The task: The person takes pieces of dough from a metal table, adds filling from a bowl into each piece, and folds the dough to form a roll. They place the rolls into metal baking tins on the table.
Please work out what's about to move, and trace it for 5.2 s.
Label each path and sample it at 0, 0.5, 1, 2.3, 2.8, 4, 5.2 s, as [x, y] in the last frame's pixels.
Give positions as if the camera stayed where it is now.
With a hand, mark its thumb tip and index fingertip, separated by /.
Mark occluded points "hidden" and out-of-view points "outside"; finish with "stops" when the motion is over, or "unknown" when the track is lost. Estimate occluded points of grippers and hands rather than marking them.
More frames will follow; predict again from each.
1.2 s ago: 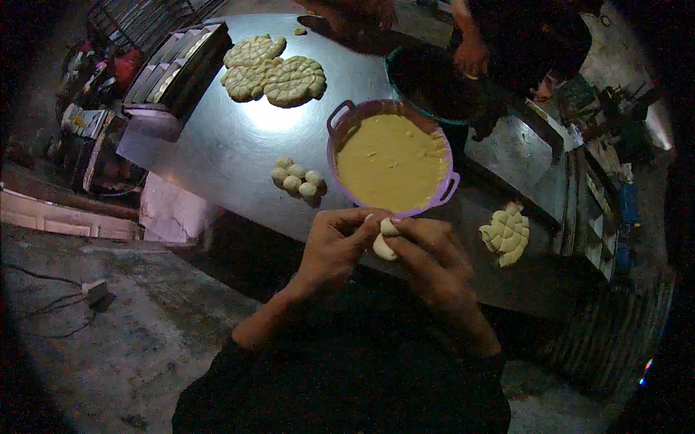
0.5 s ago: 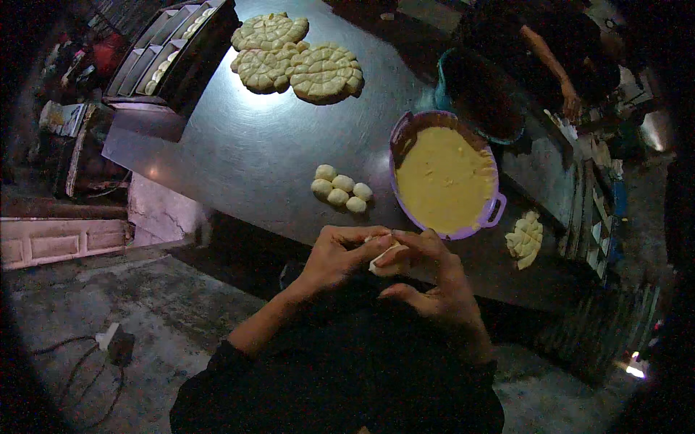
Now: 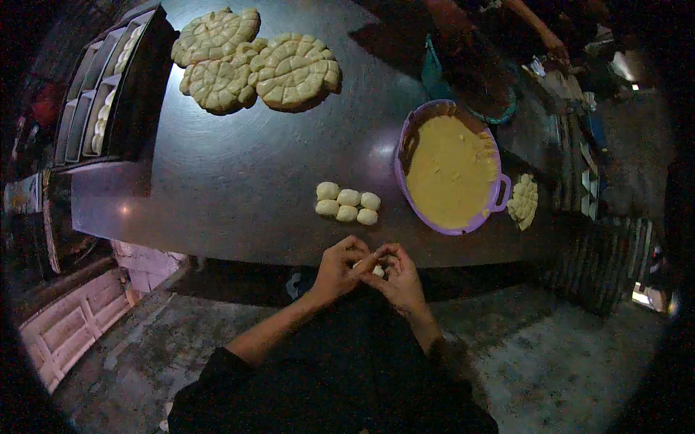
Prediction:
small dough piece / filled roll: [376, 269] [388, 220] stops
small dough piece / filled roll: hidden hidden [511, 219] [529, 217] hidden [471, 130] [486, 302]
left hand: [373, 261]/[370, 261] [353, 227]/[358, 209] [354, 223]/[366, 213] [520, 222]/[524, 206] [480, 210]/[494, 169] [444, 135]/[451, 134] [480, 284]/[477, 271]
right hand: [364, 274]/[381, 248] [390, 226]/[392, 220] [508, 220]/[512, 226] [529, 225]/[532, 204] [466, 179]/[465, 132] [493, 121]/[479, 98] [496, 320]/[503, 309]

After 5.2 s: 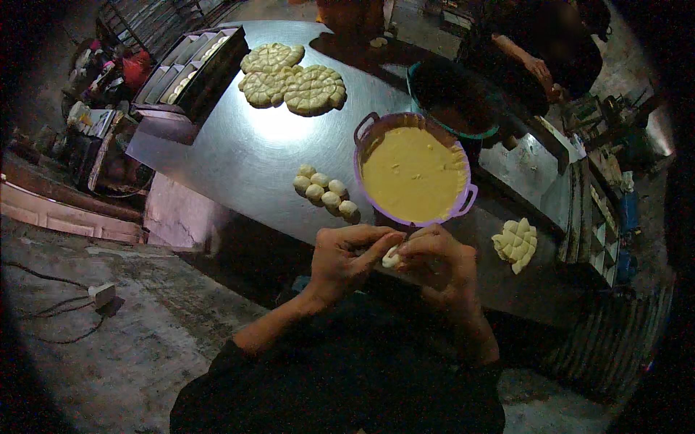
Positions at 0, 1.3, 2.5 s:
small dough piece / filled roll: [391, 257] [356, 212] hidden
cluster of filled dough rolls: [317, 187] [322, 186] [325, 198]
left hand: [390, 240]/[393, 230] [329, 208]/[344, 181] [309, 199]/[321, 180]
right hand: [398, 278]/[401, 256] [359, 215]/[364, 214] [320, 216]/[313, 190]

